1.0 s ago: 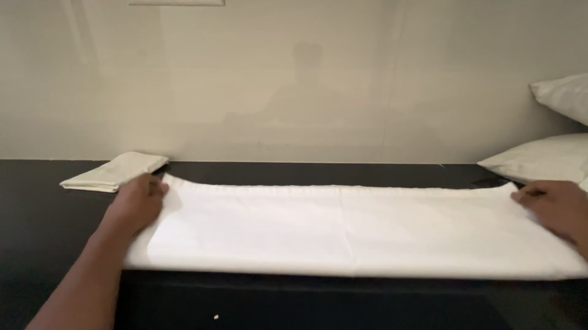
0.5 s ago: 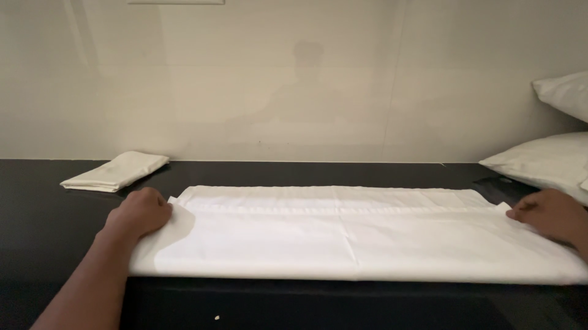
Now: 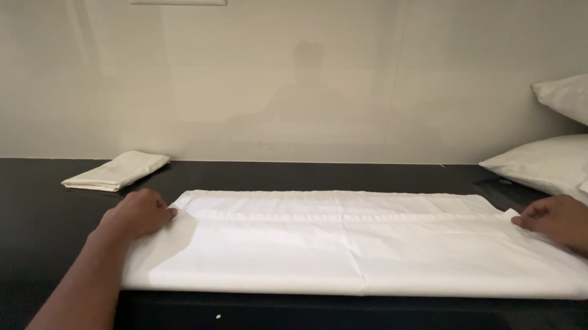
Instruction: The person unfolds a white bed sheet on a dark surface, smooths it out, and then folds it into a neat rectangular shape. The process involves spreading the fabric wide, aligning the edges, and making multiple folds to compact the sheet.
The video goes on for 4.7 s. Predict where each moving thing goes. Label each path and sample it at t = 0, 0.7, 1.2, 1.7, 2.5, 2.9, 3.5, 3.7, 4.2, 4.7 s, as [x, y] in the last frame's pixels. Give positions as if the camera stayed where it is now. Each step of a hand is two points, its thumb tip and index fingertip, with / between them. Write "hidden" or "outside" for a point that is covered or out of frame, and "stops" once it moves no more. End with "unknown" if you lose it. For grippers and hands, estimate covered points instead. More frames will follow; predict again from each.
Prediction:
large white bed sheet: [352, 248] [350, 243] [351, 254] [349, 247] [352, 258] [350, 251] [352, 253] [354, 259] [352, 261] [347, 251]
left hand: [173, 215]/[162, 216] [173, 203]/[163, 203] [164, 217]/[159, 212] [166, 185]/[161, 187] [165, 218]/[162, 211] [170, 187]/[165, 190] [170, 209]/[161, 207] [170, 214]/[160, 212] [173, 211]/[166, 208] [172, 204]/[163, 202]
right hand: [512, 223]/[526, 226] [507, 215]/[518, 218] [517, 222]/[525, 225] [521, 194]/[522, 200] [516, 222]/[525, 222] [523, 193]/[523, 198] [511, 216]/[519, 222] [523, 222]/[529, 226] [509, 218]/[518, 220] [500, 213]/[507, 214]

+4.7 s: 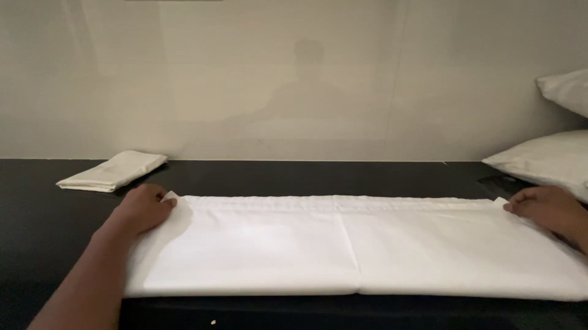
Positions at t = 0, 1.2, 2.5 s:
left hand: [174, 201]/[165, 199] [174, 195]/[165, 190] [175, 212]/[174, 207]
right hand: [505, 208]/[513, 209] [525, 196]/[529, 202] [514, 220]/[523, 221]

